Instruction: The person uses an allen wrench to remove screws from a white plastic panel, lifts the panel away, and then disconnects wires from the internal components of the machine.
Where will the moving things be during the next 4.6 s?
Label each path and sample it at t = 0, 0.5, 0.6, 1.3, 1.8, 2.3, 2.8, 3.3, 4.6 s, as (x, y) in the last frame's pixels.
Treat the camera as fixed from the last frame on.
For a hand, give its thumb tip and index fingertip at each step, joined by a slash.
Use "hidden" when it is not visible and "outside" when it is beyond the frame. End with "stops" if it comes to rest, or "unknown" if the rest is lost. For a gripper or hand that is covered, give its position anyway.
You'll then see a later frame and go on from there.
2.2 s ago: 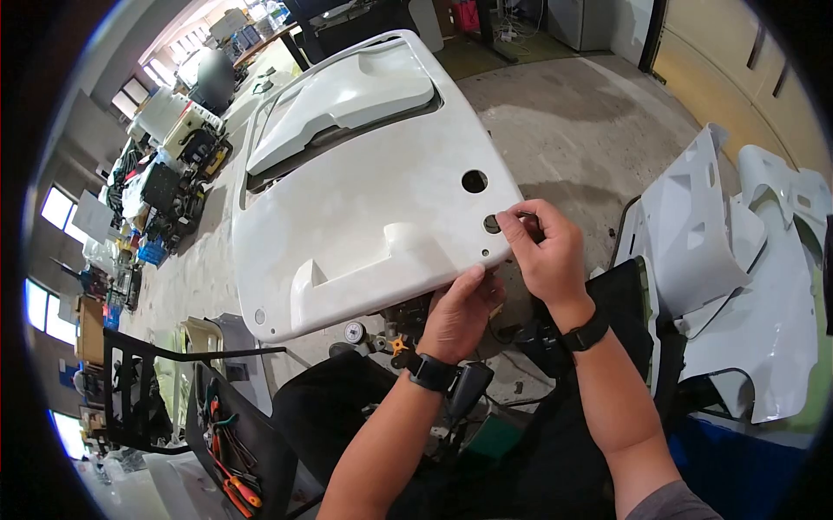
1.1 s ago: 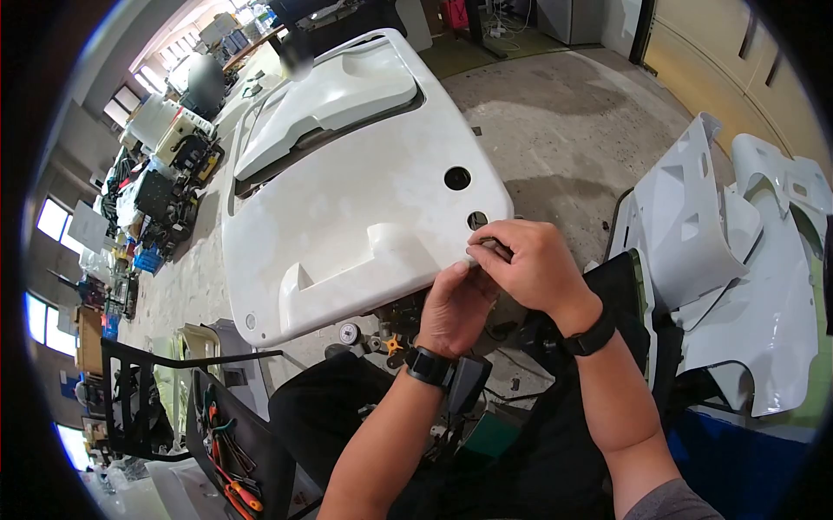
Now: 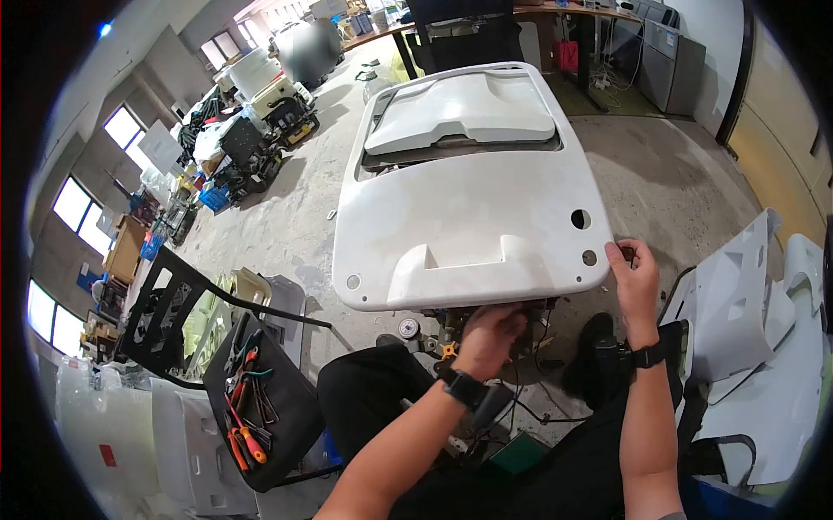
left hand: (505, 308)/(508, 301) (359, 305)/(372, 295) (358, 305)/(371, 297) (360, 301)/(369, 301) (363, 296)/(373, 297) (363, 297)/(372, 299) (364, 295)/(376, 293) (362, 297)/(376, 287) (363, 300)/(372, 297)

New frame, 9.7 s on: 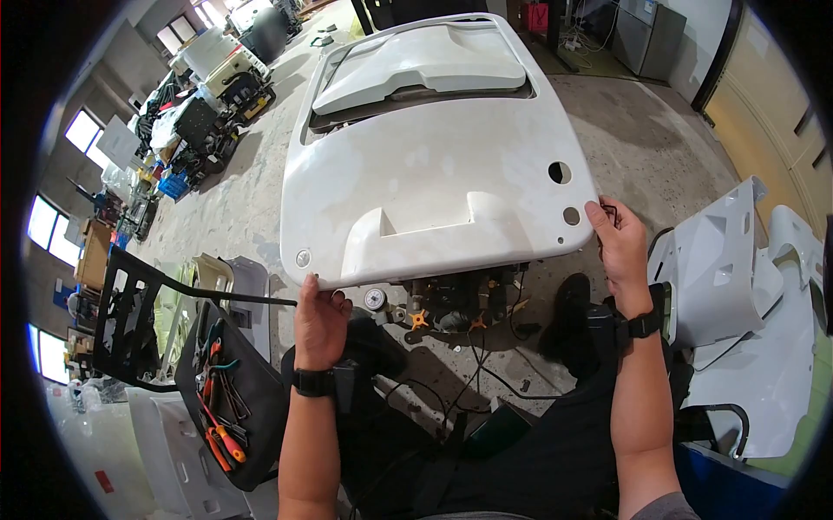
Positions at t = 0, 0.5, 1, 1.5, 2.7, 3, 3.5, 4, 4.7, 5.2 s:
left hand: (308, 276)/(323, 277) (311, 275)/(326, 274) (313, 274)/(327, 265) (313, 275)/(326, 270) (310, 279)/(322, 279) (312, 276)/(327, 274) (311, 273)/(326, 273) (294, 274)/(317, 271) (284, 275)/(310, 266) (292, 292)/(315, 281)

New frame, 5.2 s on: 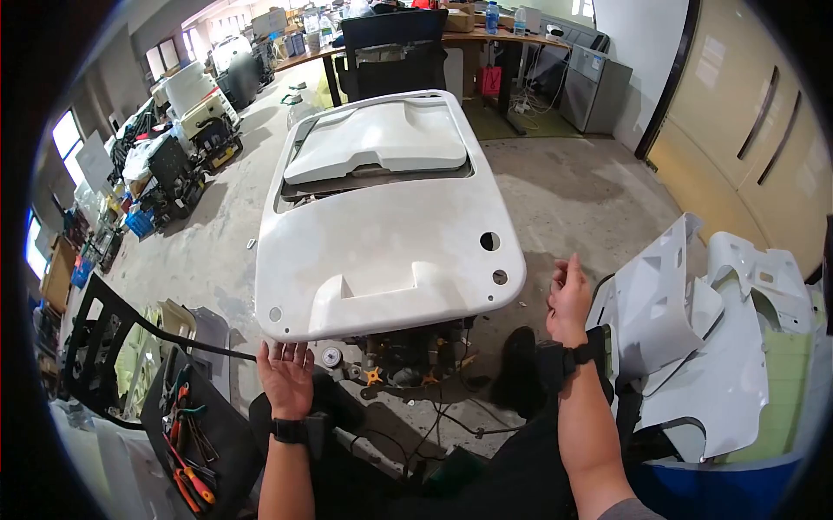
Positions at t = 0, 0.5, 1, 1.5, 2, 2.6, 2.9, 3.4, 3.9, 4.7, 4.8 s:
white plastic panel with window opening: (381, 226) (381, 226) (381, 226) (381, 226) (381, 226) (381, 226) (382, 228) (383, 203) (365, 240) (214, 315) (206, 317)
left hand: (264, 342)/(284, 334) (332, 356)/(338, 346) (336, 365)/(341, 358) (329, 361)/(333, 354) (298, 371)/(309, 363) (262, 335)/(283, 318) (271, 317)/(279, 307) (256, 333)/(273, 313) (251, 323)/(270, 298) (265, 276)/(289, 274) (266, 273)/(290, 269)
right hand: (576, 256)/(557, 265) (436, 327)/(421, 338) (197, 395)/(206, 396) (191, 420)/(195, 415) (204, 436)/(197, 436) (471, 235)/(484, 211) (500, 229)/(501, 239) (516, 218)/(520, 215) (486, 305)/(526, 278) (395, 400)/(431, 369) (396, 421)/(437, 385)

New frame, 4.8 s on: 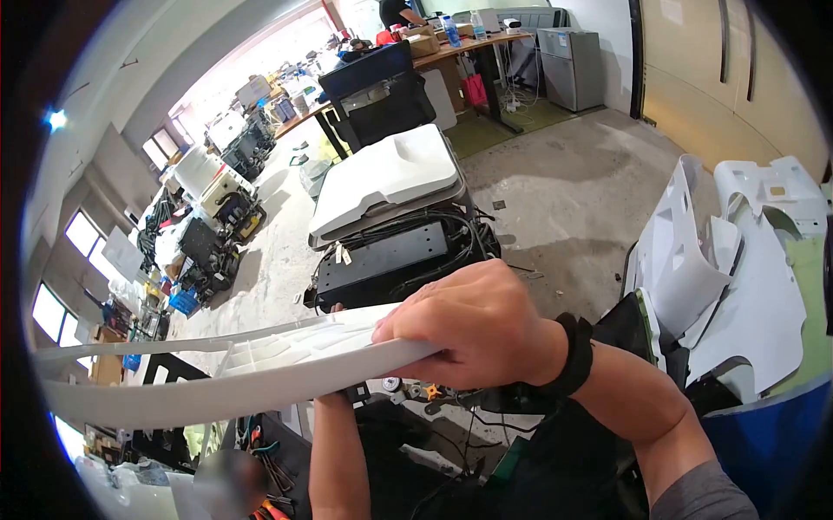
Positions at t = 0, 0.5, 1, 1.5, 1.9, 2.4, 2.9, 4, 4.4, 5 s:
white plastic panel with window opening: (267, 357) (272, 227) (308, 154) (313, 185) (284, 316) (281, 300) (429, 196) (414, 270) (408, 269) (425, 265)
left hand: (312, 313)/(332, 306) (308, 310)/(331, 300) (352, 297)/(354, 290) (395, 311)/(400, 300) (414, 305)/(435, 284) (405, 323)/(425, 313) (401, 344)/(428, 339) (413, 352)/(415, 360) (394, 352)/(399, 354) (366, 365)/(390, 368)
right hand: (391, 368)/(408, 335) (413, 295)/(453, 258) (433, 242)/(478, 211) (410, 263)/(449, 234) (396, 339)/(403, 335) (394, 331)/(409, 325) (539, 257)/(549, 259) (523, 290)/(527, 292) (508, 333)/(509, 309) (502, 348)/(496, 316)

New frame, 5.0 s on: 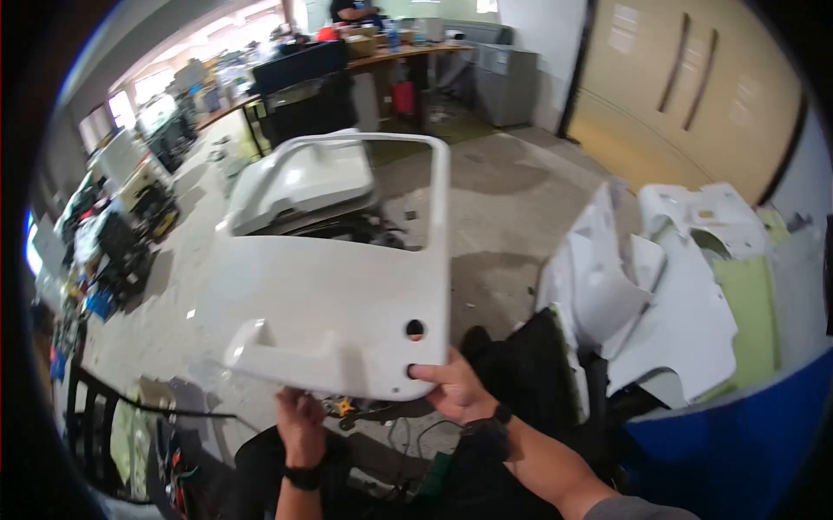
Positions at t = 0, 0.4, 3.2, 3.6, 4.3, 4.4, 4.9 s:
white plastic panel with window opening: (332, 283) (597, 120) hidden (811, 271) hidden hidden hidden
left hand: (275, 388)/(300, 391) (315, 352)/(338, 360) unknown
right hand: (415, 371)/(408, 338) (572, 258)/(567, 224) unknown

